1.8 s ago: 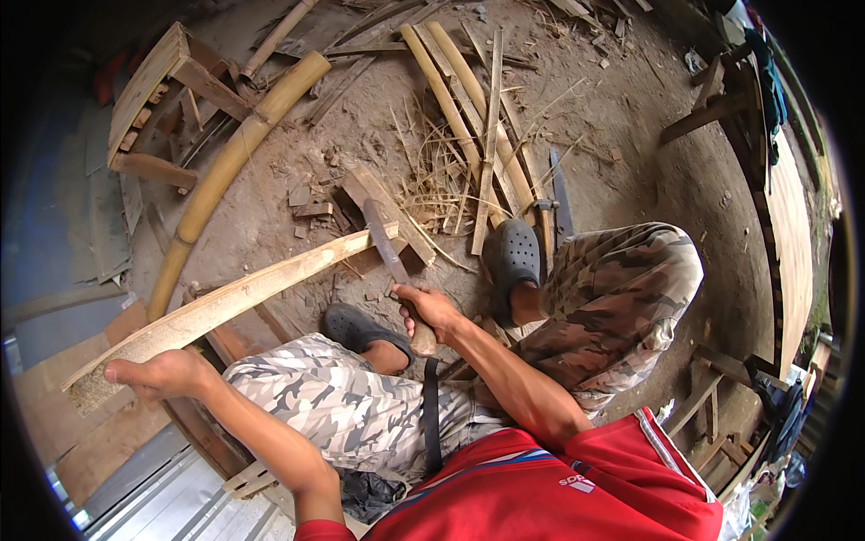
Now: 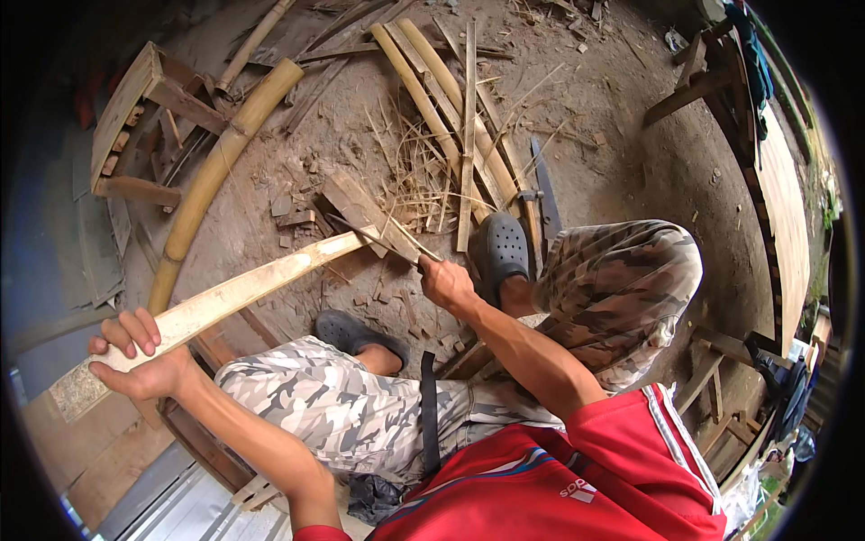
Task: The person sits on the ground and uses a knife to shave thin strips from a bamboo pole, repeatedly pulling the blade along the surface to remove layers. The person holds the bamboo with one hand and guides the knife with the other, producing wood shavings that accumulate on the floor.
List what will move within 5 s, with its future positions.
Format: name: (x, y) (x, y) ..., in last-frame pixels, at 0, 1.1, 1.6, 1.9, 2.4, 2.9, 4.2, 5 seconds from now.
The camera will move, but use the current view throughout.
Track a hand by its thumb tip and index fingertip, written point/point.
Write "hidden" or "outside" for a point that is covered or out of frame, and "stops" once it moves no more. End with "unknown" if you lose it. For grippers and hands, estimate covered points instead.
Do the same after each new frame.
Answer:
flat split bamboo slat: (227, 298) (234, 291) (234, 289) (231, 291) (230, 294) (235, 294) (210, 295) (216, 299)
long knife with wooden handle: (412, 243) (351, 245) (369, 247) (372, 243) (373, 247) (348, 259) (393, 244) (293, 265)
left hand: (88, 366)/(104, 341) (96, 366)/(105, 349) (103, 370)/(109, 352) (101, 361)/(108, 349) (98, 354)/(107, 343) (95, 405)/(108, 342) (90, 390)/(117, 349) (96, 382)/(113, 361)
right hand: (426, 272)/(425, 268) (407, 270)/(401, 261) (418, 274)/(413, 270) (419, 276)/(418, 272) (417, 280)/(417, 280) (393, 293)/(398, 286) (405, 281)/(413, 273) (365, 297)/(371, 284)

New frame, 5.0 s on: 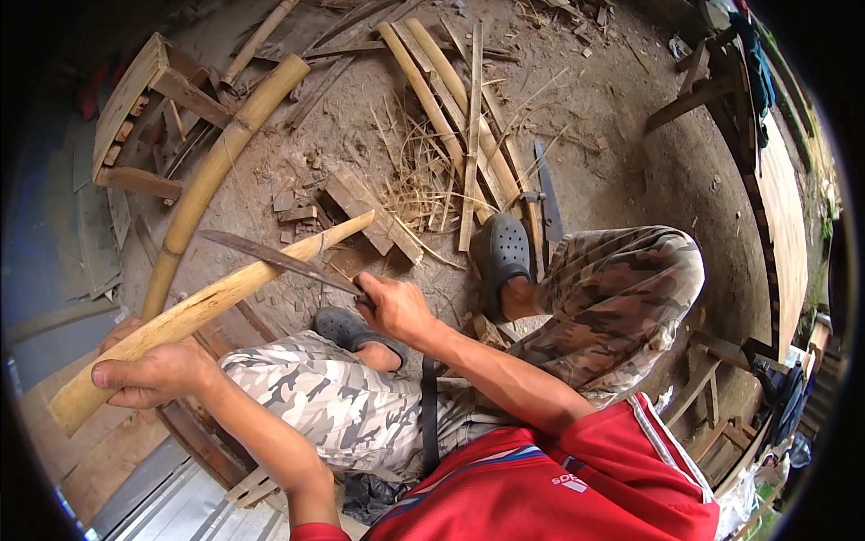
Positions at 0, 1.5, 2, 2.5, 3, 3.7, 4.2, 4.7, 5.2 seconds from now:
long knife with wooden handle: (297, 265) (313, 263) (293, 266) (327, 247) (300, 269) (356, 248) (289, 270) (333, 241) (335, 253)
left hand: (96, 374)/(113, 354) (121, 384)/(121, 355) (127, 389)/(125, 361) (127, 378)/(124, 355) (122, 369)/(124, 351) (121, 361)/(122, 347) (125, 369)/(126, 355) stops
right hand: (369, 299)/(375, 286) (365, 308)/(371, 296) (352, 305)/(357, 294) (363, 293)/(371, 282) (352, 314)/(357, 302) (388, 286)/(391, 281) (357, 302)/(362, 292) (366, 288)/(373, 279) (373, 294)/(377, 284)

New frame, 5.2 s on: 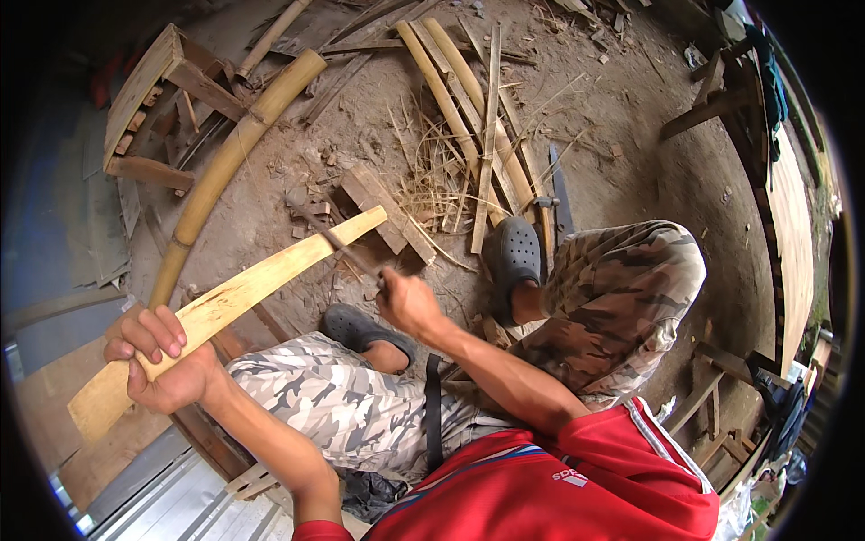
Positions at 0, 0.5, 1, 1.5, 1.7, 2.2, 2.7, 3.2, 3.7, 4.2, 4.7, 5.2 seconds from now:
flat split bamboo slat: (235, 293) (237, 296) (237, 292) (235, 290) (233, 292) (227, 303) (223, 298) (220, 298) (224, 295) (228, 295) (227, 298) (218, 302)
long knife with wooden handle: (347, 252) (292, 278) (318, 264) (402, 258) (400, 254) (281, 278) (304, 265) (307, 267) (292, 274) (374, 243) (371, 241) (404, 251)
left hand: (130, 364)/(131, 350) (111, 358)/(131, 347) (105, 352)/(125, 343) (103, 381)/(121, 343) (116, 421)/(120, 348) (122, 432)/(132, 357) (105, 425)/(129, 357) (98, 419)/(127, 347) (101, 423)/(124, 356) (97, 418)/(116, 347) (99, 422)/(111, 345) (92, 416)/(107, 340)
right hand: (384, 294)/(388, 284) (363, 313)/(368, 301) (369, 310)/(375, 299) (406, 294)/(413, 288) (407, 288)/(415, 285) (354, 328)/(357, 312) (365, 317)/(371, 306) (383, 308)/(390, 301) (368, 314)/(375, 304) (406, 289)/(407, 282) (406, 285)/(411, 276) (424, 291)/(426, 281)

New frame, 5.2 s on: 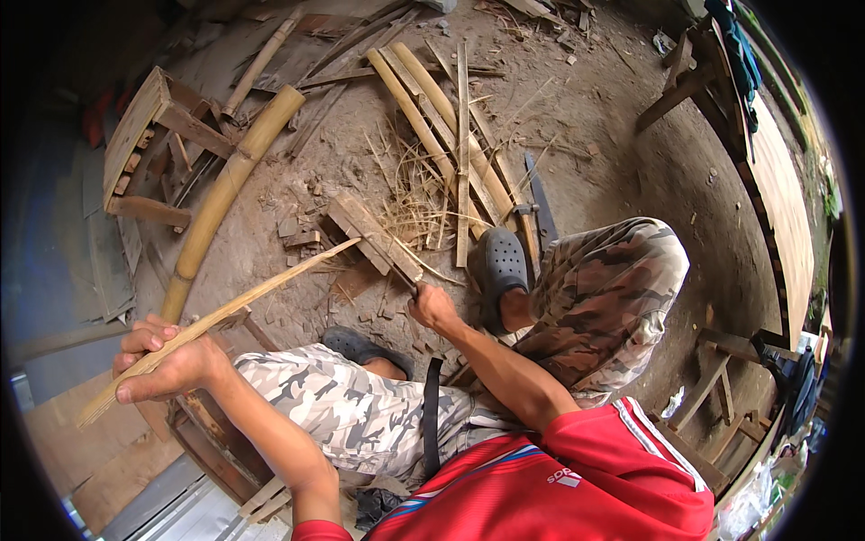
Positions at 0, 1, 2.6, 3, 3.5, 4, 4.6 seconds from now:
flat split bamboo slat: (224, 311) (207, 307) (219, 304) (214, 308) (213, 311) (213, 311) (214, 303)
long knife with wooden handle: (395, 266) (273, 293) (354, 256) (317, 261) (318, 266) (342, 266) (398, 268)
left hand: (115, 402)/(129, 345) (105, 372)/(130, 321) (105, 371)/(136, 342) (107, 370)/(135, 343) (109, 371)/(136, 341) (108, 366)/(135, 338) (109, 367)/(132, 332)
right hand: (416, 302)/(418, 293) (341, 329)/(345, 317) (377, 296)/(384, 287) (359, 298)/(365, 289) (364, 299)/(370, 292) (372, 298)/(376, 292) (399, 295)/(408, 292)

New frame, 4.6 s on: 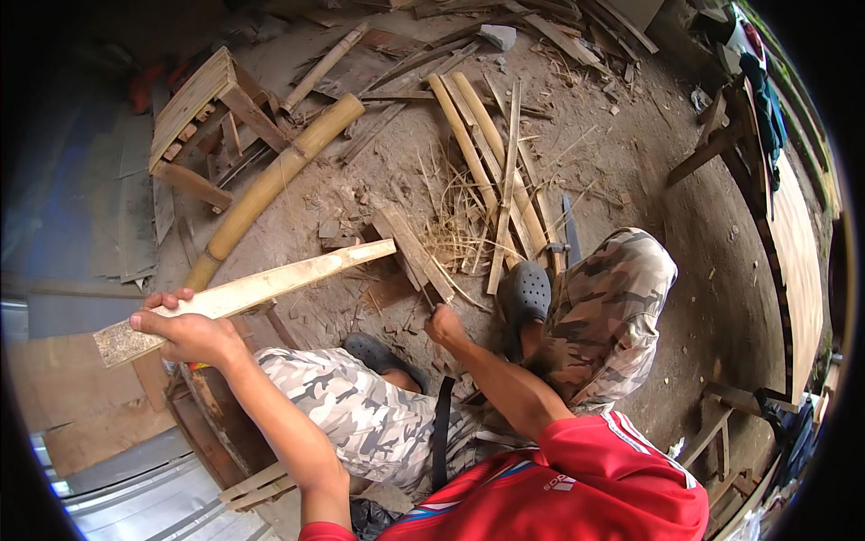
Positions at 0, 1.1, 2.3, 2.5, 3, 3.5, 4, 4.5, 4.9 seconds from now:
flat split bamboo slat: (251, 289) (378, 174) (238, 241) (228, 274) (243, 319) (263, 334) (266, 337) (271, 334) (264, 328)
long knife with wooden handle: (423, 291) (361, 48) (387, 73) (338, 184) (293, 315) (324, 306) (313, 302) (326, 306) (319, 299)
left hand: (130, 327)/(161, 300) (334, 175)/(351, 175) (166, 216)/(173, 188) (135, 261)/(138, 252) (188, 361)/(184, 343) (211, 393)/(202, 384) (214, 402)/(204, 390) (218, 412)/(207, 396) (195, 396)/(185, 381)
right hand: (421, 317)/(430, 315) (376, 132)/(390, 133) (402, 149)/(414, 153) (374, 255)/(395, 258) (353, 369)/(377, 361) (373, 357)/(383, 348) (368, 357)/(378, 347) (374, 355)/(384, 345) (375, 343)/(386, 334)

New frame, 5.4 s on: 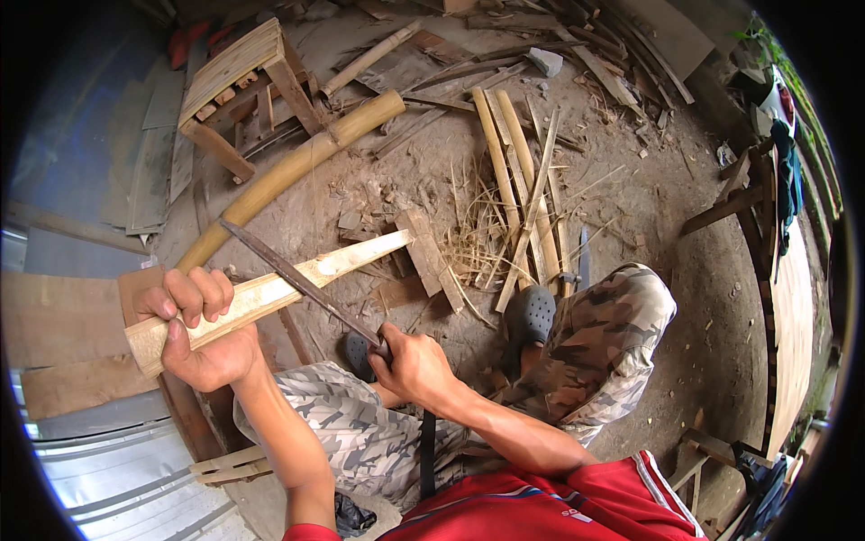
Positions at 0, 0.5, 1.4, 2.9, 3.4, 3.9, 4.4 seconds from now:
flat split bamboo slat: (277, 289) (278, 287) (281, 273) (284, 264) (287, 263) (291, 262) (299, 262)
long knife with wooden handle: (311, 291) (350, 275) (328, 280) (350, 266) (356, 267) (334, 281) (363, 265)
left hand: (175, 327)/(170, 307) (174, 324)/(169, 312) (164, 307)/(165, 293) (154, 307)/(154, 294) unknown
right hand: (378, 350)/(391, 342) (391, 335)/(405, 328) (387, 333)/(398, 326) (386, 322)/(395, 322) (401, 327)/(410, 325) (392, 326)/(402, 324) (391, 309)/(401, 311)

